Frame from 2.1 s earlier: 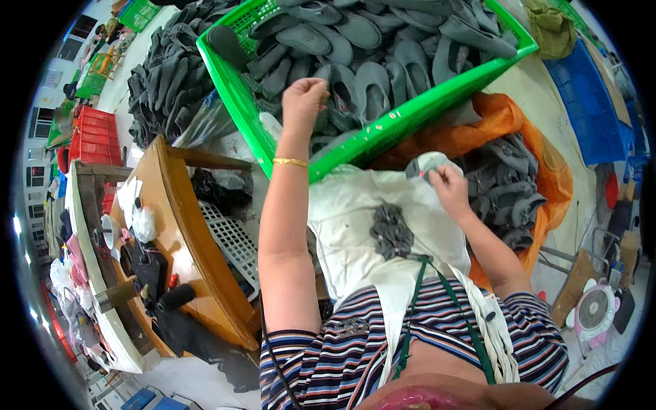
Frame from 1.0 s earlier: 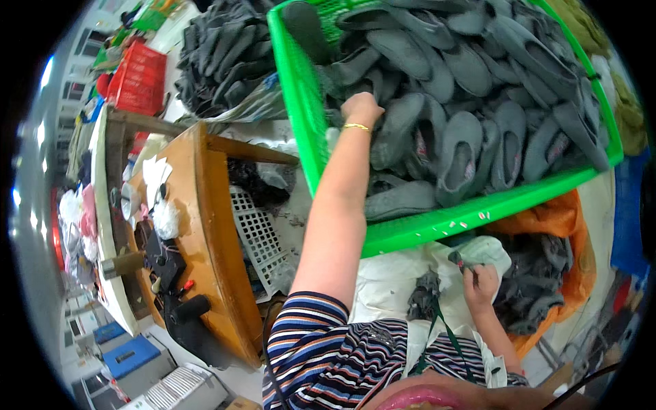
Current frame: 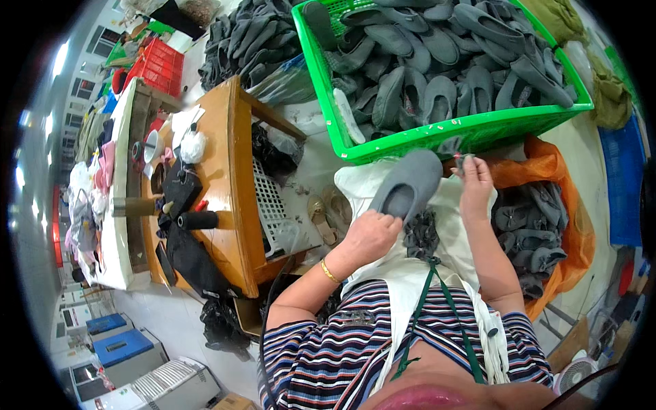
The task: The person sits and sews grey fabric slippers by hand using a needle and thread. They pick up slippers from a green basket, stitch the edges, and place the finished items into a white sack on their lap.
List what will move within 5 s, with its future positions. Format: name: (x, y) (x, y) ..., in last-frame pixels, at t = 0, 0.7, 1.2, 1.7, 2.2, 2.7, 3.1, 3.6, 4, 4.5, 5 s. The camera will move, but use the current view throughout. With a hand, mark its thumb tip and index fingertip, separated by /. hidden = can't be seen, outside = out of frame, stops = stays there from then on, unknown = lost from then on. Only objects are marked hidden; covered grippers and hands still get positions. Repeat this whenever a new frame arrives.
grey fabric slipper: (404, 191) (383, 231) (381, 223) (381, 221) (383, 219) (386, 217) (385, 217) (385, 217) (386, 218) (384, 218) (380, 219)
grey fabric bow with red bead: (453, 152) (404, 192) (384, 180) (384, 232) stops
sewing needle with thread: hidden hidden hidden (397, 230) (531, 220) (400, 214) (396, 218) (396, 218) (396, 220) (393, 220) (390, 215)
left hand: (393, 235)/(397, 226) (398, 247)/(398, 235) (381, 218)/(387, 217) (380, 216)/(387, 212) (386, 214)/(384, 208) (385, 213)/(390, 209) (385, 214)/(389, 213) stops
right hand: (467, 161)/(462, 164) (419, 197)/(418, 201) (400, 186)/(401, 184) (403, 232)/(404, 225) (543, 223)/(543, 221) (409, 220)/(405, 216) (404, 222)/(400, 218) (403, 222)/(401, 217) (401, 223)/(400, 220) (401, 224)/(397, 219) (394, 215)/(400, 210)

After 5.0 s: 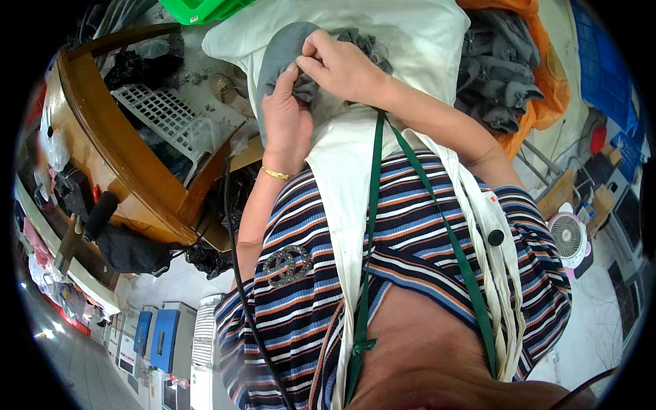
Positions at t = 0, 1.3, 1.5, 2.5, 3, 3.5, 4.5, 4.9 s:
grey fabric slipper: (286, 72) (335, 40) (337, 33) (340, 43) (334, 45) (333, 46) stops
grey fabric bow with red bead: (302, 87) (342, 45) (357, 44) (352, 52) (344, 61) (347, 62) (353, 65) (363, 70)
sewing needle with thread: (297, 63) hidden hidden (384, 36) (361, 64) (360, 68) (365, 71) hidden
left hand: (291, 68)/(294, 62) (353, 57)/(347, 49) (355, 57)/(348, 48) (353, 63)/(349, 60) (338, 61)/(351, 65) unknown
right hand: (303, 61)/(310, 51) (586, 45)/(585, 50) (576, 49)/(574, 52) (386, 42)/(377, 40) (376, 73)/(370, 68) (376, 77)/(368, 71) (374, 82)/(368, 76) (372, 84)/(367, 85)

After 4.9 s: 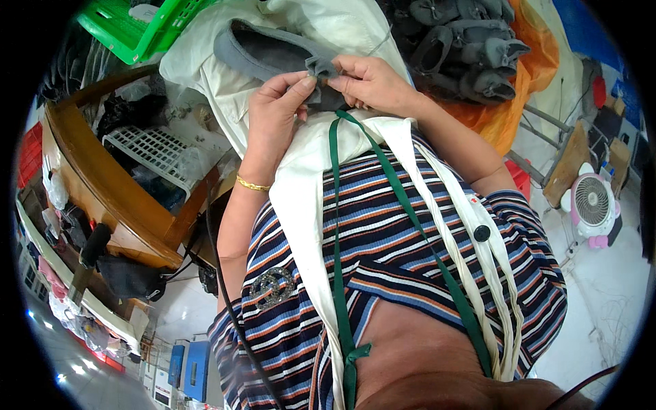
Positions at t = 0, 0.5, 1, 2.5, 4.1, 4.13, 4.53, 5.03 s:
grey fabric slipper: (281, 58) (279, 62) (286, 54) (288, 66) (298, 58) (297, 58) (299, 63) (297, 65)
grey fabric bow with red bead: (319, 71) (326, 73) (335, 74) (338, 86) (313, 104) stops
sewing needle with thread: hidden hidden hidden hidden (520, 45) (527, 44) (433, 51) (311, 91)
left hand: (309, 81)/(312, 77) (318, 84)/(320, 81) (321, 85)/(322, 87) (324, 95)/(326, 91) (305, 109)/(304, 101) (305, 108)/(303, 101) (304, 105)/(300, 96) (306, 111)/(302, 105)
right hand: (331, 82)/(328, 85) (331, 84)/(335, 90) (338, 86)/(343, 90) (328, 77)/(324, 71) (558, 34)/(559, 37) (567, 41)/(567, 45) (472, 9)/(467, 7) (328, 94)/(319, 87)

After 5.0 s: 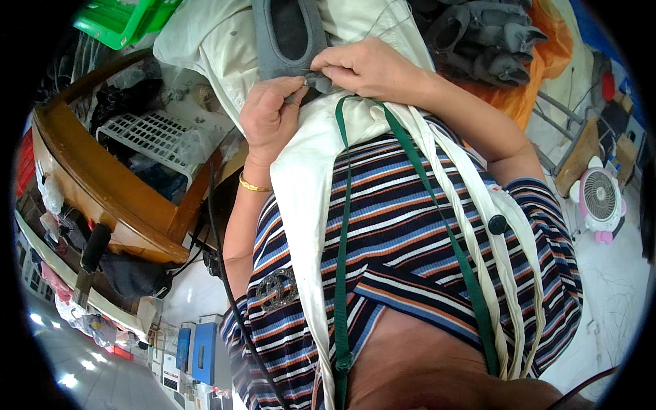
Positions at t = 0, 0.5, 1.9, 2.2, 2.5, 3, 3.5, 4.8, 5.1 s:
grey fabric slipper: (291, 41) (290, 42) (288, 37) (291, 33) (292, 34) (293, 36) (294, 34) (287, 24) (292, 24)
sewing needle with thread: (309, 70) (308, 72) hidden hidden (305, 65) (309, 74) (301, 71) (292, 71) (291, 73)
left hand: (303, 91)/(298, 86) (305, 90)/(302, 85) (297, 83)/(293, 71) (297, 80)/(295, 68) (295, 83)/(288, 74) (297, 87)/(290, 78) (295, 87)/(289, 79) (299, 92)/(299, 80) (296, 92)/(295, 82)
right hand: (327, 71)/(317, 64) (327, 72)/(317, 66) outside unknown

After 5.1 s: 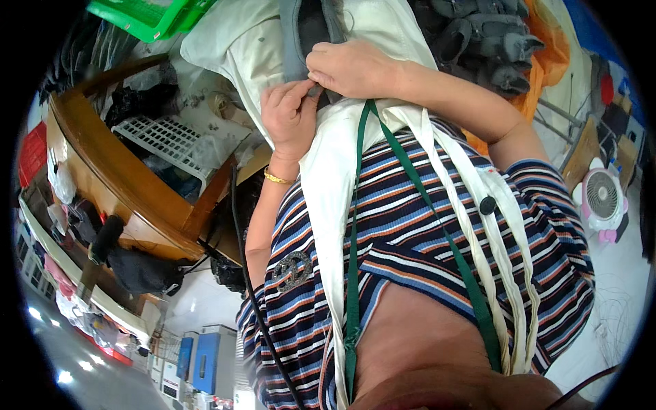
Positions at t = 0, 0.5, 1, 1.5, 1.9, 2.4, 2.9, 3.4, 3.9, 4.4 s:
grey fabric slipper: (310, 36) (306, 42) (313, 39) (306, 37) (303, 41) (305, 40) (259, 21) (276, 54) (287, 62) (287, 69)
grey fabric bow with red bead: (319, 91) (324, 82) (326, 84) (324, 85) (321, 82) (317, 83) (244, 67) (242, 32) (257, 48) (263, 55)
sewing needle with thread: (309, 78) (292, 25) (302, 46) (311, 65) (305, 39) (305, 48) outside (367, 0) (258, 20) (258, 30)
left hand: (312, 95)/(312, 86) (317, 92)/(314, 83) (313, 91)/(316, 80) (309, 90)/(312, 78) (309, 88)/(309, 79) (315, 104)/(297, 110) (199, 74)/(190, 71) (217, 13)/(211, 10) (261, 54)/(247, 50) (266, 62)/(255, 60)
right hand: (313, 78)/(321, 71) (292, 34)/(299, 43) outside (328, 68)/(327, 64) (311, 48)/(323, 46) (311, 52)/(325, 50) outside (374, 2)/outside (272, 45)/(259, 32) (276, 57)/(271, 40)

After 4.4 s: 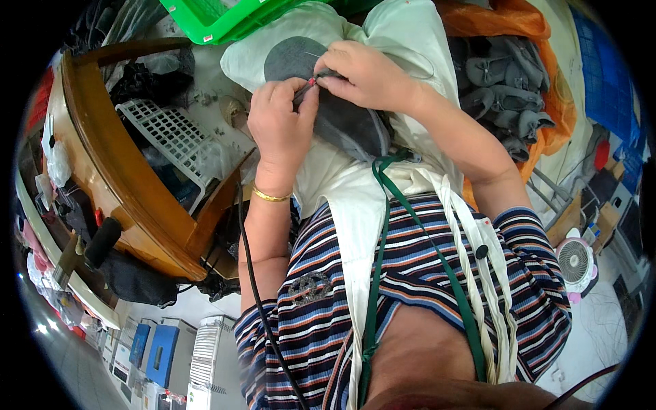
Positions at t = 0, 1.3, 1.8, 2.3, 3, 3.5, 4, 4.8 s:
grey fabric slipper: (331, 102) (326, 92) (330, 90) (327, 96) (328, 102) (327, 104) (327, 104) (322, 117)
grey fabric bow with red bead: (312, 82) (296, 69) (301, 58) (298, 69) (300, 77) (295, 76) (292, 76) (297, 91)
sewing needle with thread: (313, 55) (351, 67) (420, 112) (323, 66) (312, 73) (304, 70) (303, 71) (292, 76)
left hand: (312, 90)/(303, 85) (286, 65)/(281, 66) (319, 61)/(288, 59) (292, 60)/(284, 74) (295, 63)/(289, 78) (289, 66)/(287, 70) (284, 69)/(286, 72) (291, 80)/(292, 82)
right hand: (323, 87)/(322, 70) (386, 34)/(382, 54) (427, 113)/(424, 107) (336, 74)/(332, 70) (325, 79)/(321, 72) (318, 80)/(319, 72) (317, 78)/(315, 73) (300, 76)/(304, 72)

